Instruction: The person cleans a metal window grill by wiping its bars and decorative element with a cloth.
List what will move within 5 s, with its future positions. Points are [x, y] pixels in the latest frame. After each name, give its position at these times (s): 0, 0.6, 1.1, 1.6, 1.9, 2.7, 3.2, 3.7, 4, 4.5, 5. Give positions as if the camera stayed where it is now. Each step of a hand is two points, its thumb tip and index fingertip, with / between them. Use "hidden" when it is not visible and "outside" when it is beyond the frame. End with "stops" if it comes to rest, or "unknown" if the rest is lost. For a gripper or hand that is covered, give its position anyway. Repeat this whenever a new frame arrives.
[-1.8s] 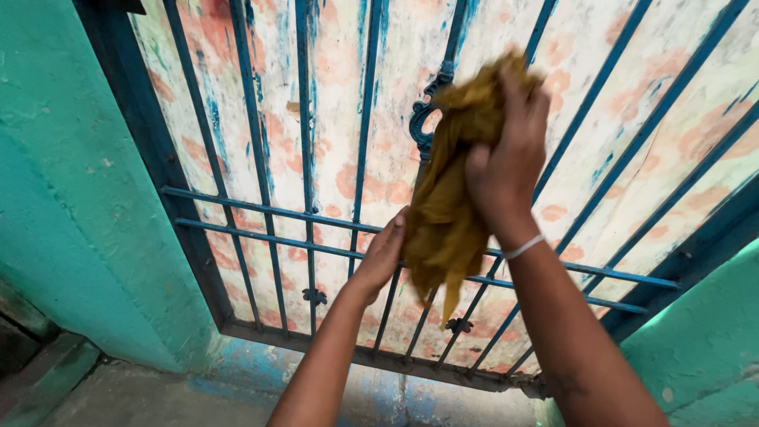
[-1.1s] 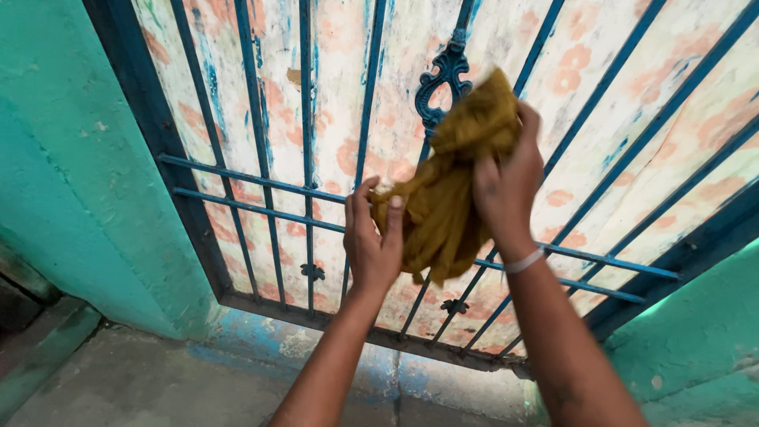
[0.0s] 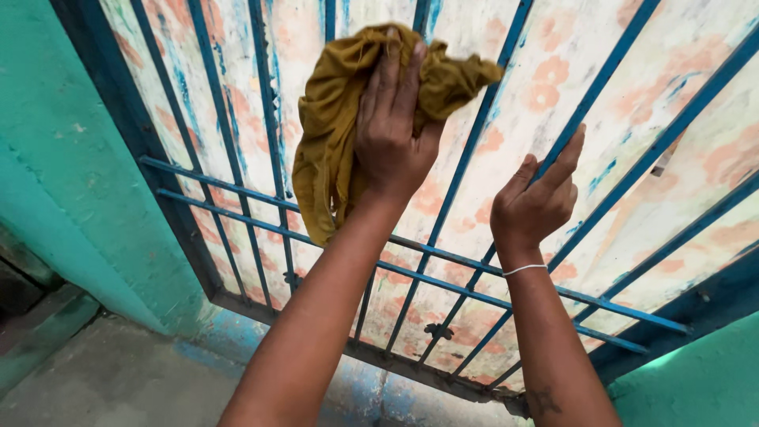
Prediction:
mustard yellow cloth: [362, 113] [290, 101] [319, 79] [318, 193] [313, 193] [266, 91] [277, 192] [171, 77] [207, 98] [199, 165] [147, 85]
left hand: [437, 103]/[419, 53] [315, 48]/[245, 18] outside [333, 176]/[306, 147] [323, 180]/[303, 141] [282, 40]/[234, 3] [270, 184]/[254, 157] outside [236, 69]/[176, 30] [188, 147]/[136, 132] [151, 18]/outside
right hand: [536, 153]/[585, 131] [537, 159]/[588, 139] [536, 161]/[583, 143] [463, 277]/[484, 219] [483, 310]/[481, 274] [537, 165]/[565, 148] [540, 168]/[563, 146] [531, 167]/[555, 148] [526, 168]/[549, 152] [537, 169]/[534, 176] [525, 172]/[542, 151]

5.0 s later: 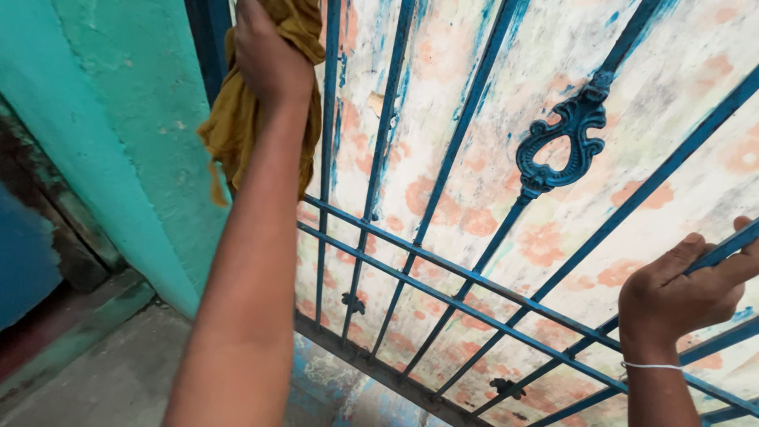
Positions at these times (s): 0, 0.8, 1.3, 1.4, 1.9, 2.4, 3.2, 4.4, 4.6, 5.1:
mustard yellow cloth: [263, 95] [288, 212] [260, 202] [270, 205] [327, 240] [304, 240] [359, 282] [403, 313] [369, 286] [331, 237]
left hand: [280, 29]/outside [304, 211]/[282, 188] [261, 164]/[223, 152] [278, 169]/[244, 151] [343, 215]/[314, 197] [278, 201]/[248, 193] [401, 254]/[363, 240] [422, 287]/[402, 270] [374, 256]/[354, 239] [369, 214]/[333, 196]
right hand: [705, 249]/[739, 228] [697, 245]/[672, 256] [700, 241]/[677, 258] [702, 239]/[685, 256] [713, 245]/[745, 229] [709, 248]/[740, 231] [705, 251]/[684, 259] [689, 272]/[717, 259] [690, 270]/[716, 256] [686, 268]/[706, 253]

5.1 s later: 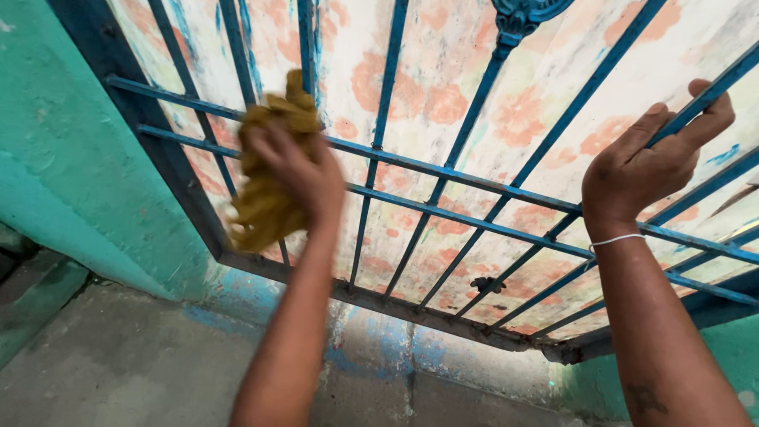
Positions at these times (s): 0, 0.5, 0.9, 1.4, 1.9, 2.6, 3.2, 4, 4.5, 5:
mustard yellow cloth: [275, 166] [317, 179] [268, 179] [388, 204] [209, 144] [338, 200] [196, 143] [383, 193] [374, 251] [153, 112]
left hand: [314, 130]/[265, 115] [322, 138]/[281, 115] [319, 139]/[277, 125] [425, 189]/[419, 170] [232, 128]/[191, 128] [343, 174]/[309, 163] [223, 125]/[185, 118] [427, 197]/[363, 163] [379, 213]/[383, 172] [172, 89]/[114, 85]
right hand: [667, 120]/[690, 96] [663, 119]/[692, 96] [663, 115]/[693, 95] [661, 119]/[691, 102] [662, 115]/[693, 99] [665, 117]/[692, 89] [646, 122]/[629, 141] [653, 114]/[681, 87] [665, 120]/[675, 95] [656, 120]/[675, 96]

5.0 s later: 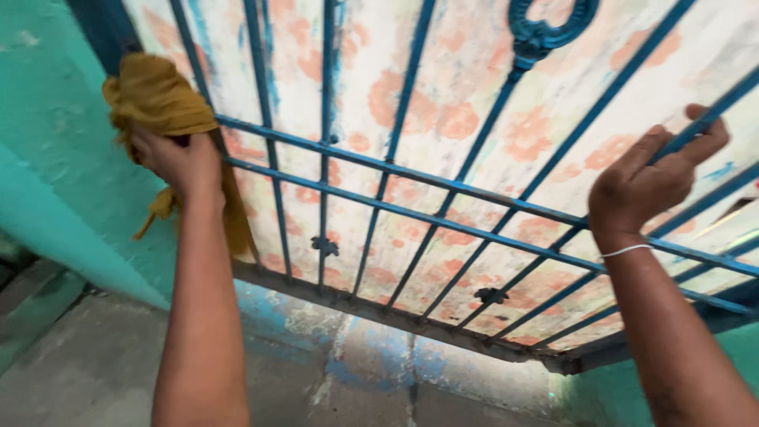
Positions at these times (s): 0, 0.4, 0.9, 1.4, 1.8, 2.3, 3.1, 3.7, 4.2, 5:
mustard yellow cloth: [166, 130] [312, 186] [534, 282] outside [701, 310] [619, 287] [526, 258] [737, 324] [535, 282] outside
left hand: [185, 107]/[127, 104] [328, 168]/[303, 151] [537, 259]/[529, 226] [443, 228]/[447, 161] [408, 225]/[431, 173] [408, 227]/[423, 175] [406, 230]/[420, 177] [410, 228]/[425, 176] [410, 228]/[424, 174] [408, 224]/[424, 169]
right hand: [667, 138]/[687, 115] [667, 129]/[704, 111] [571, 293]/[636, 263] outside [677, 289]/[732, 300] [616, 265]/[653, 265] [534, 270]/[526, 258] [729, 330]/[750, 306] [529, 257]/[548, 233] outside

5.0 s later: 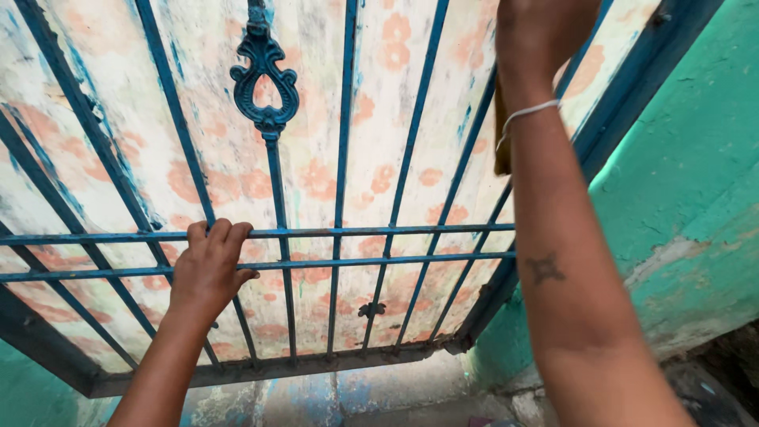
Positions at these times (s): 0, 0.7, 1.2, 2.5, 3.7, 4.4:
mustard yellow cloth: [505, 119] [468, 182] [424, 103] hidden [581, 56] [495, 208]
left hand: [251, 278]/[247, 228] [250, 276]/[246, 227] [254, 279]/[250, 232] [251, 280]/[247, 233] [252, 277]/[244, 232] [284, 237]/[250, 193]
right hand: outside [468, 159]/[502, 125] [431, 4]/outside unknown

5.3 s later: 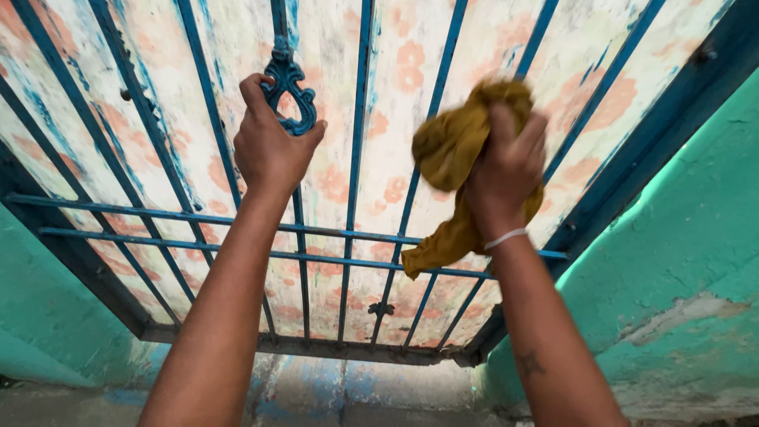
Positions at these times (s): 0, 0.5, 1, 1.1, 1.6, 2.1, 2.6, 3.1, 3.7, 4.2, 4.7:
mustard yellow cloth: [477, 166] [461, 223] [415, 106] [418, 105] [390, 227] [383, 112] [340, 146] [325, 241] [274, 106] [273, 172] [323, 329]
left hand: [323, 125]/[268, 81] [322, 119]/[268, 81] [324, 128]/[266, 85] [324, 129]/[267, 85] [320, 134]/[267, 80] [320, 142]/[270, 84] [310, 145]/[268, 84] [292, 174]/[274, 142] [253, 208]/[261, 187] [237, 217]/[208, 181] [247, 224]/[242, 199]
right hand: [479, 135]/[494, 110] [468, 212]/[468, 174] [425, 37]/outside [442, 45]/outside [394, 211]/[391, 197] [376, 33]/outside [339, 127]/[348, 101] [334, 213]/[342, 184] [288, 55]/[275, 29] [285, 208]/[272, 185] [352, 257]/[346, 227]

